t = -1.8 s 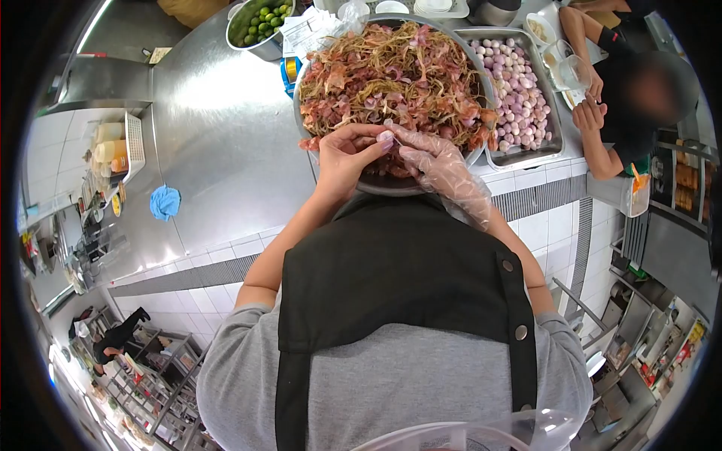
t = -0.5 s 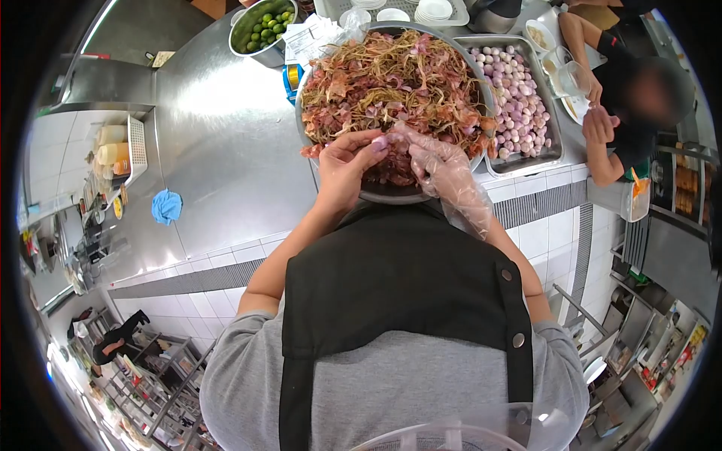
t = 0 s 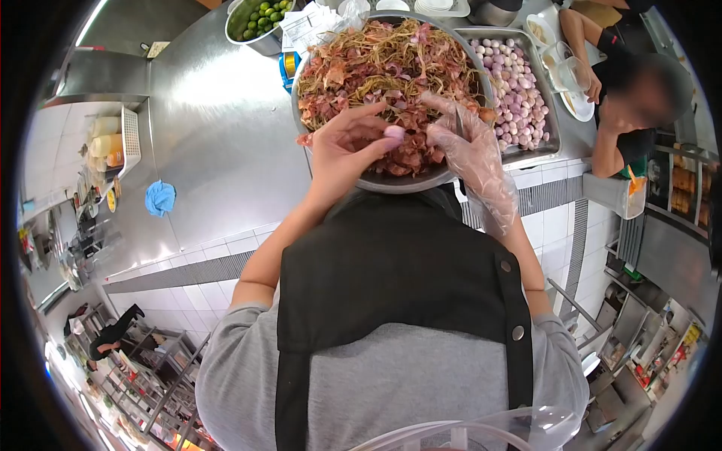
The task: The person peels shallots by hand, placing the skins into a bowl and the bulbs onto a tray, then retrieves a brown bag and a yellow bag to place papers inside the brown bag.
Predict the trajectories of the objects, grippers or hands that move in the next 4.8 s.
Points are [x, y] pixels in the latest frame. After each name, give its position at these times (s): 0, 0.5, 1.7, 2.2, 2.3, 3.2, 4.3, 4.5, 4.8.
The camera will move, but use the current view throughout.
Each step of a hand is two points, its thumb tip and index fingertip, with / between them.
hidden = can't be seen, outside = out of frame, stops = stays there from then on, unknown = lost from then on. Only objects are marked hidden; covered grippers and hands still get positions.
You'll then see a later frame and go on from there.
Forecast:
small paring knife: [459, 124] hidden hidden hidden hidden [444, 112] [447, 102] [454, 92] [445, 99]
left hand: [390, 136]/[386, 103] [420, 148]/[424, 138] [400, 137]/[412, 131] [402, 144]/[407, 135] [397, 147]/[402, 137] [398, 146]/[394, 129] [382, 164]/[389, 150] [400, 142]/[401, 115] [408, 126]/[407, 98]
right hand: [430, 126]/[427, 97] [513, 100]/[519, 103] [442, 171]/[441, 169] [448, 173]/[444, 166] [447, 172]/[441, 162] [437, 131]/[423, 114] [416, 115]/[429, 108] [419, 109]/[431, 95] [416, 117]/[420, 104]

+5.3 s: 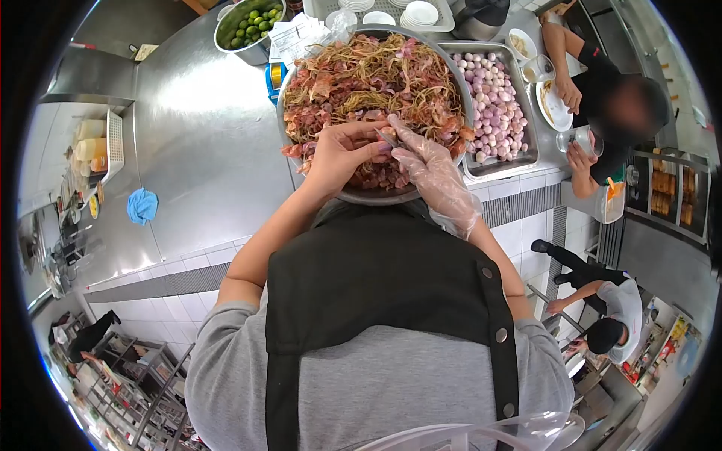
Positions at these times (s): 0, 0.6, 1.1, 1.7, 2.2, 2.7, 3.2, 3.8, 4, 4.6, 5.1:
small paring knife: [391, 141] [395, 140] [394, 135] [391, 140] [383, 155] [388, 141] [387, 149] [383, 147] [388, 141] [385, 149] [389, 137]
small whitish shallot: [382, 136] [384, 137] [380, 129] [363, 138] [372, 146] [371, 143] [370, 147] [373, 147] [376, 143] stops
left hand: [384, 144]/[387, 121] [388, 146]/[389, 131] [382, 134]/[380, 111] [358, 138]/[362, 121] [372, 152]/[367, 138] [369, 149]/[369, 131] [372, 150]/[367, 136] [378, 154]/[370, 141] [375, 147]/[370, 135] [374, 144]/[370, 133] [380, 141]/[373, 131]
right hand: [396, 150]/[392, 118] [403, 150]/[392, 126] [398, 142]/[388, 120] [398, 165]/[388, 134] [387, 166]/[376, 136] [397, 152]/[382, 133] [396, 161]/[398, 120] [391, 157]/[381, 138] [397, 153]/[383, 137] [391, 160]/[380, 135] [392, 145]/[384, 134]

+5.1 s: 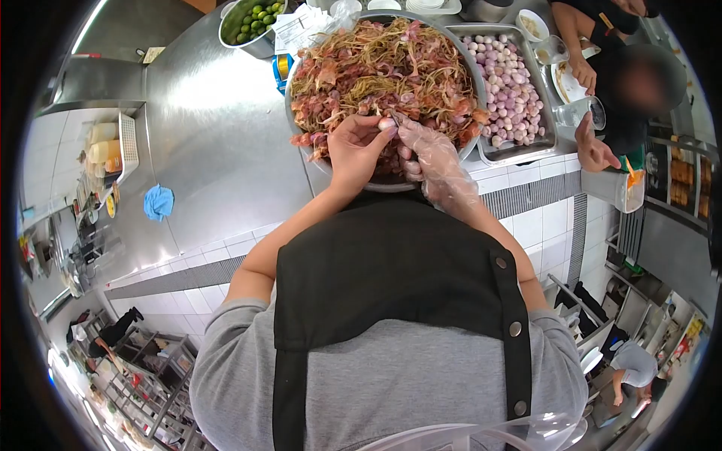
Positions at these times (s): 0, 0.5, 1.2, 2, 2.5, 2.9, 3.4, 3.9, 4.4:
small paring knife: [398, 122] [400, 125] [407, 129] [392, 141] [396, 130] [390, 127] [389, 137] [390, 129] [391, 128]
left hand: [389, 126]/[382, 116] [392, 128]/[388, 115] [378, 135]/[371, 115] [381, 141]/[378, 121] [381, 135]/[379, 115] [372, 127]/[374, 110] [377, 131]/[372, 116] [376, 127]/[372, 117] [370, 123]/[371, 109]
right hand: [402, 130]/[393, 119] [405, 133]/[397, 117] [419, 137]/[415, 103] [399, 146]/[386, 119] [405, 139]/[388, 118] [398, 141]/[383, 117] [393, 150]/[379, 119] [400, 140]/[385, 117] [399, 139]/[385, 110]

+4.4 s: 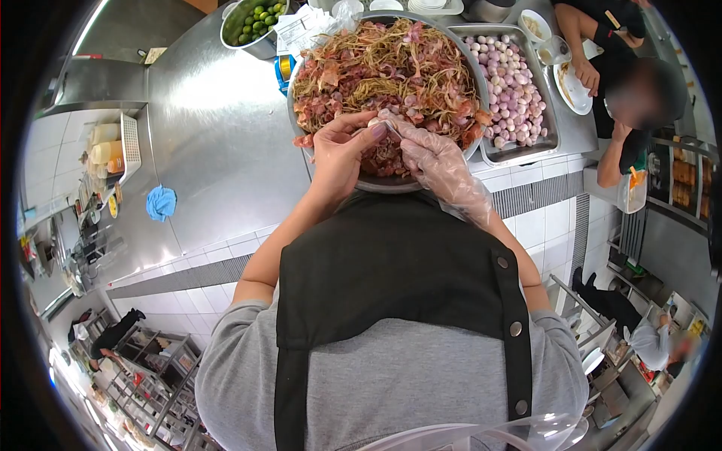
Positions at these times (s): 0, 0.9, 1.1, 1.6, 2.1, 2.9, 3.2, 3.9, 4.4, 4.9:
small paring knife: [394, 131] [391, 134] [403, 119] [426, 148] hidden hidden hidden [432, 113] [433, 122] [411, 114]
small whitish shallot: [376, 126] [377, 132] [377, 123] [375, 111] hidden hidden hidden hidden hidden hidden
larger orange-skinned purple shallot: hidden hidden hidden hidden hidden hidden hidden hidden [387, 129] [394, 116]
left hand: [373, 125]/[373, 111] [378, 135]/[374, 115] [375, 128]/[375, 107] [378, 112]/[380, 96] [496, 148]/[516, 117] [393, 145]/[400, 128] [383, 144]/[385, 133] [387, 158]/[393, 147] [390, 140]/[395, 118] [389, 125]/[392, 100]
right hand: [402, 142]/[388, 112] [399, 139]/[384, 115] [408, 136]/[393, 112] [433, 157]/[423, 136] [434, 173]/[432, 161] [439, 120]/[444, 118] [439, 117]/[443, 114] [439, 120]/[443, 115] [444, 131]/[436, 114] [419, 126]/[410, 101]

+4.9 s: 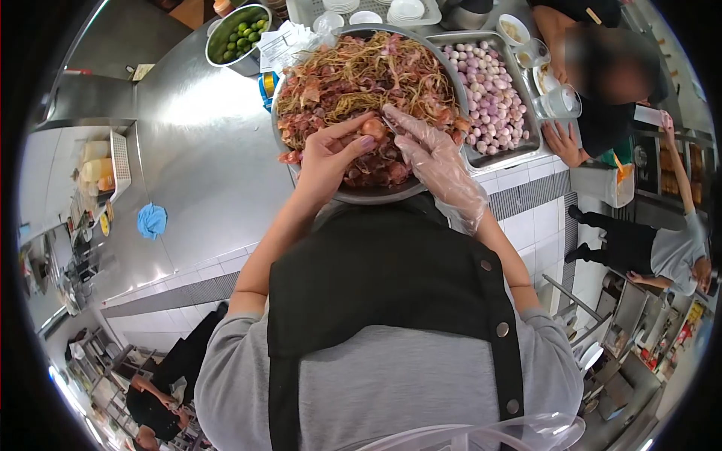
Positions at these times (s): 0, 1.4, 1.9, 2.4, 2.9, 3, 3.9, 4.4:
small paring knife: [390, 126] [383, 140] [383, 141] [381, 146] [383, 143] [384, 142] [386, 162] [387, 146]
larger orange-skinned purple shallot: [373, 129] [368, 136] [366, 141] [366, 137] [366, 140] [364, 141] [371, 151] [373, 153]
left hand: [370, 138]/[371, 113] [370, 143]/[363, 130] [360, 144]/[360, 130] [375, 142]/[363, 122] [365, 146]/[364, 126] [363, 149]/[365, 129] [371, 157]/[365, 137] [374, 159]/[367, 140]
right hand: [398, 137]/[389, 113] [385, 149]/[371, 130] [391, 148]/[373, 132] [386, 149]/[374, 124] [393, 150]/[377, 131] [393, 152]/[377, 131] [394, 169]/[383, 142] [396, 152]/[383, 134]

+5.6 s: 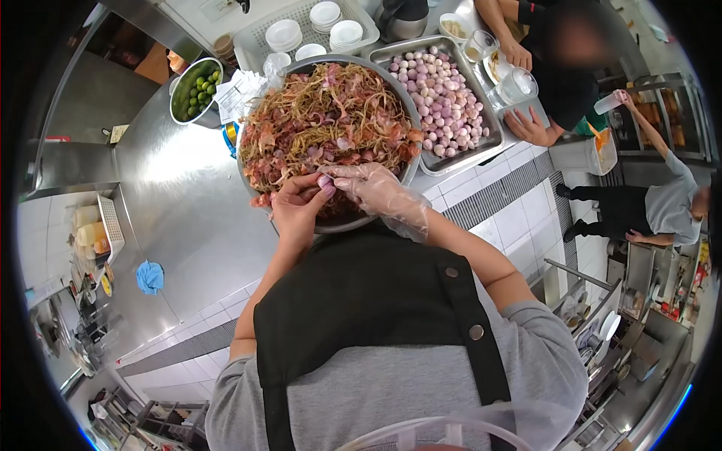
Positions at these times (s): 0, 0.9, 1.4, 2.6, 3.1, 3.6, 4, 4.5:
small paring knife: [331, 177] [332, 163] [336, 161] [335, 172] [326, 172] [325, 182] [323, 176] [333, 165]
larger orange-skinned purple shallot: [325, 183] [313, 178] [311, 195] [325, 177] [319, 173] [319, 181] [316, 179] [314, 175]
left hand: [328, 187]/[320, 173] [315, 178]/[314, 170] [318, 199]/[312, 176] [310, 183]/[309, 165] [316, 176]/[315, 169] stops
right hand: [336, 179]/[324, 171] [338, 166]/[326, 155] [344, 164]/[331, 151] [340, 179]/[323, 162] [336, 181]/[321, 160] [331, 190]/[313, 170] [329, 181]/[315, 165] [335, 171]/[318, 153]

